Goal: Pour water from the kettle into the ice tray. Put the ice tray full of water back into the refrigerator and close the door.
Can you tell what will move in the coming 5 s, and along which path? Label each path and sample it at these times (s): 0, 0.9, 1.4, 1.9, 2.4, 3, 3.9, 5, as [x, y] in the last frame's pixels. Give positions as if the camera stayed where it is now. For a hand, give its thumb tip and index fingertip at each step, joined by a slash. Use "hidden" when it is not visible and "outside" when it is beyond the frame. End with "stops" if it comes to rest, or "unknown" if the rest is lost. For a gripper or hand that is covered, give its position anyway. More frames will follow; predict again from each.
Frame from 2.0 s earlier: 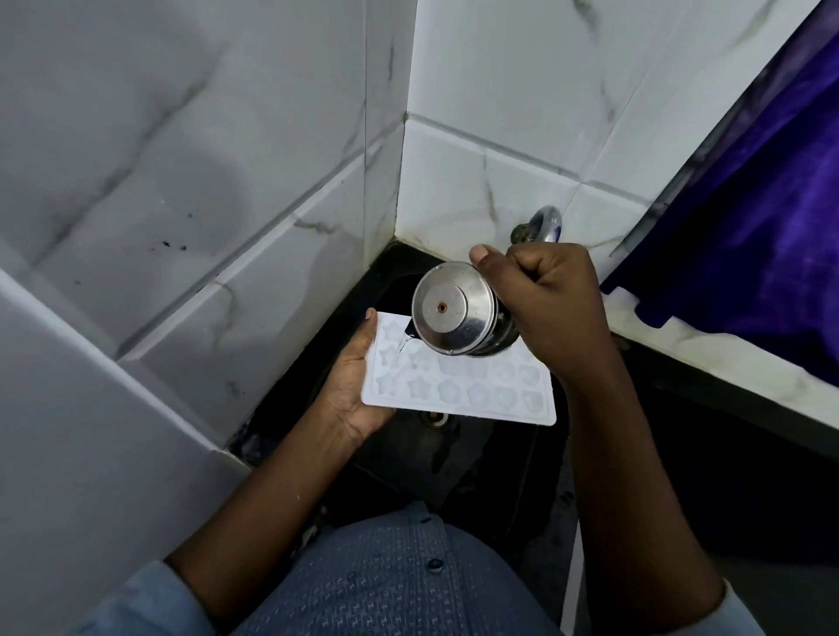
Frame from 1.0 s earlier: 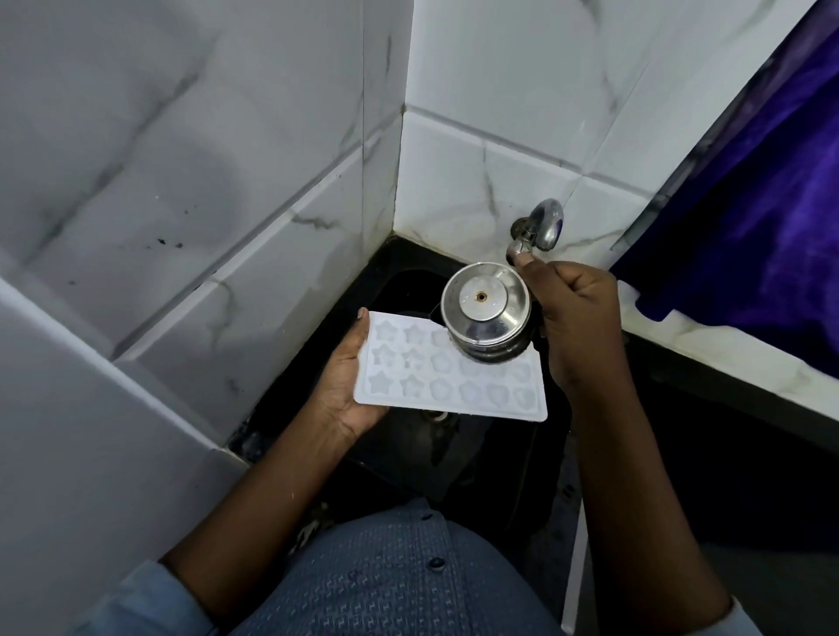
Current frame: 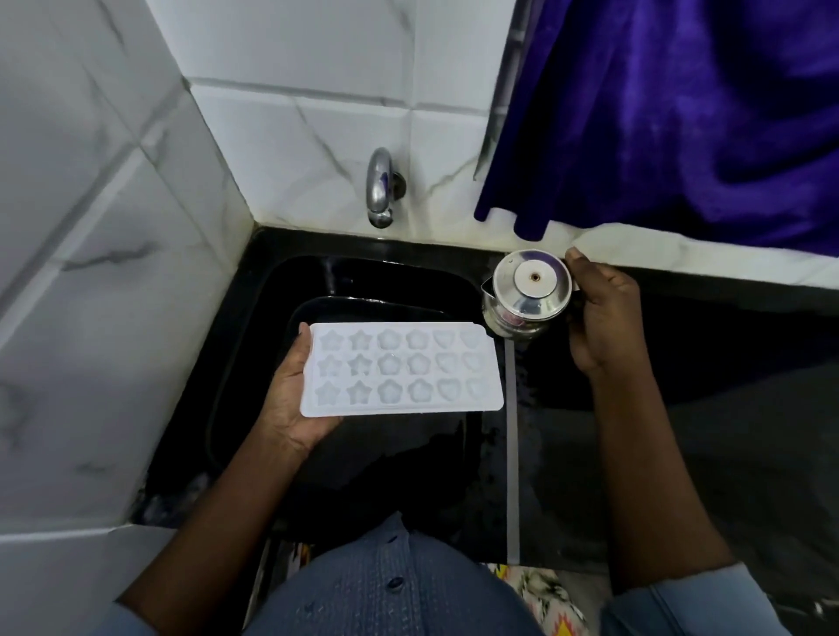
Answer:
small steel kettle: [527, 295] [573, 295] [560, 302] [559, 302] [559, 302] hidden hidden hidden
white ice tray: [400, 367] [449, 369] [474, 368] [454, 382] [368, 465] outside outside hidden
left hand: [309, 326]/[367, 330] [373, 330]/[412, 335] [397, 324]/[429, 330] [367, 350]/[398, 355] [241, 464]/[310, 438] outside unknown
right hand: [567, 256]/[553, 265] [596, 289]/[594, 286] [582, 293]/[581, 295] [553, 323]/[542, 336] [442, 380]/[418, 394] [256, 566]/[245, 588] outside unknown

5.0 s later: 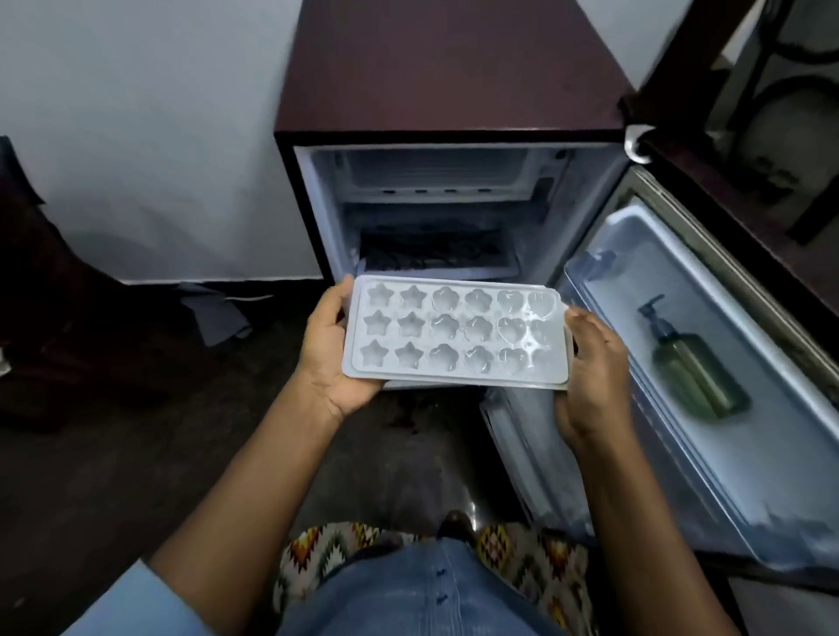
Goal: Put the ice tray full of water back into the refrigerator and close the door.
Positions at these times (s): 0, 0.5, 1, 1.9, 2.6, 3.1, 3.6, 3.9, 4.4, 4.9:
white ice tray: [459, 330] [444, 254] [440, 223] [432, 175] [432, 164] [441, 172] hidden hidden hidden hidden
maroon refrigerator door: [669, 433] [669, 433] [669, 433] [669, 433] [669, 433] [669, 433] [669, 433] [669, 433] [669, 433] [655, 399]
left hand: [359, 280]/[408, 286] [360, 241]/[383, 244] [379, 207]/[385, 214] [374, 167]/[384, 167] [428, 208]/[427, 170] [435, 214]/[430, 173] [454, 271]/[468, 225] [526, 304]/[558, 257] [748, 395]/outside outside
right hand: [564, 314]/[548, 313] [522, 253]/[512, 234] [497, 218]/[494, 209] [501, 160]/[494, 169] [448, 194]/[470, 162] [443, 206]/[467, 175] [466, 254]/[509, 228] [534, 285]/[603, 259] [783, 407]/outside outside

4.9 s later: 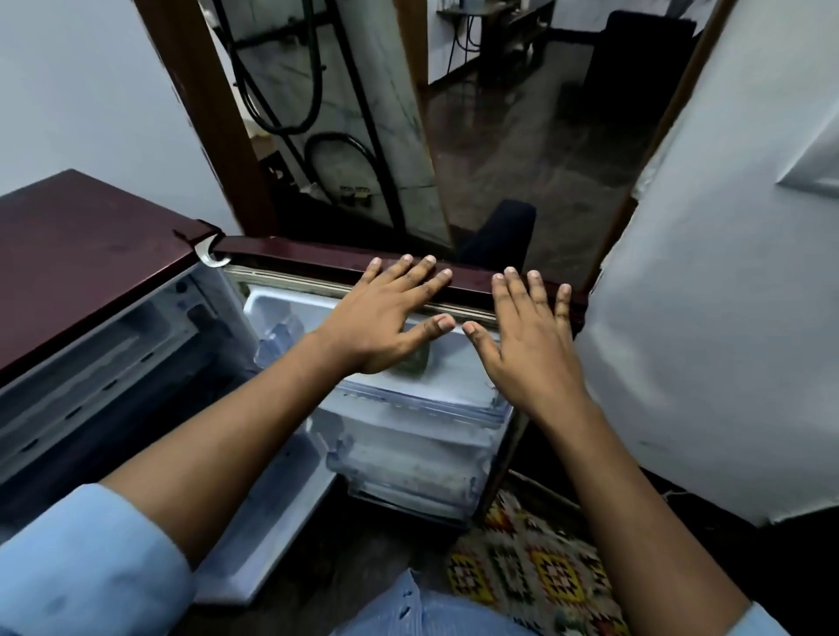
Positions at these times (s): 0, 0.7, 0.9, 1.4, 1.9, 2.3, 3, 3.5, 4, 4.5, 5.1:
maroon refrigerator door: [400, 380] [377, 425] [351, 446] [261, 478] [172, 485] [168, 492] [107, 477] [90, 491] [81, 511] stops
left hand: [449, 317]/[446, 266] [397, 384]/[403, 329] [356, 416]/[368, 356] [201, 474]/[239, 415] [51, 491]/[95, 433] outside outside outside outside outside outside
right hand: [469, 319]/[501, 275] [430, 455]/[454, 382] [379, 515]/[411, 432] outside/[156, 531] outside/[20, 632] [44, 627]/outside outside outside outside outside outside

